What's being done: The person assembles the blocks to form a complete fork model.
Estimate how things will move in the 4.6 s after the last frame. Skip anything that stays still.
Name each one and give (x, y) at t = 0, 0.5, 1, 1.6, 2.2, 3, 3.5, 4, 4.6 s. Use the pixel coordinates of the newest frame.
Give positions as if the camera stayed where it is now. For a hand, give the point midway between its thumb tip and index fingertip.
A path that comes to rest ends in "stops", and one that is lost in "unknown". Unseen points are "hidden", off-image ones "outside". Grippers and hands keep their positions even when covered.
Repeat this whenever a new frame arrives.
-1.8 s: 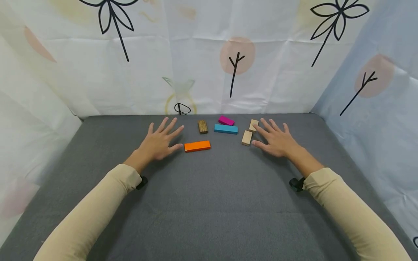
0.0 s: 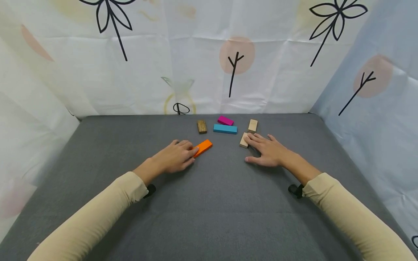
long orange block: (202, 149) (205, 150) (207, 151) (209, 150) (214, 151) (214, 150) (216, 150) (218, 150) (220, 151)
pale wooden block: (245, 140) (244, 142) (242, 145) (241, 147) (234, 153) (227, 165) (225, 169) (224, 171) (222, 171)
left hand: (195, 156) (200, 157) (202, 155) (204, 158) (211, 157) (213, 152) unknown

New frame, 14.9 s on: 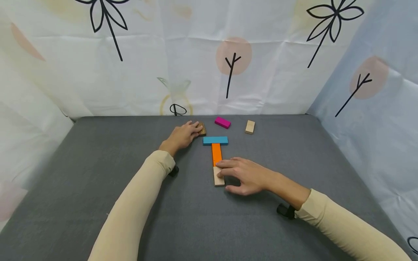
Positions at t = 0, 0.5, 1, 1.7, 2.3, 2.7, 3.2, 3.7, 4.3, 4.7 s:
left hand: (199, 130) (202, 132) (203, 132) (203, 133) (203, 133) (203, 133) (210, 146) (216, 163) stops

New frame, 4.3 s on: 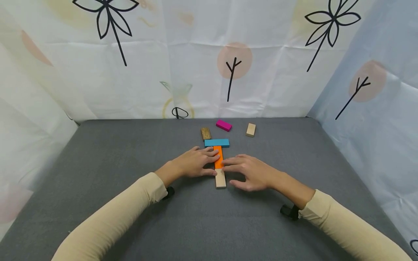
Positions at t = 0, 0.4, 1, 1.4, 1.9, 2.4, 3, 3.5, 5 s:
magenta block: (224, 125) (224, 125) (224, 125) (223, 126) (222, 128) (221, 129) (221, 129) (219, 131) (217, 133)
right hand: (225, 177) (231, 151) (227, 132) (227, 132) (224, 137) (222, 133) (221, 127) (218, 131) (217, 132)

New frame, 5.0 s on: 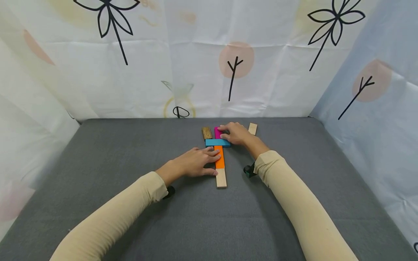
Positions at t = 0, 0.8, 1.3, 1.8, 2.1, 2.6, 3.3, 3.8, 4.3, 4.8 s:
pale wooden block: (252, 129) (252, 129) (252, 129) (252, 129) (252, 129) (252, 129) (252, 129) (252, 130) (249, 129) (238, 130)

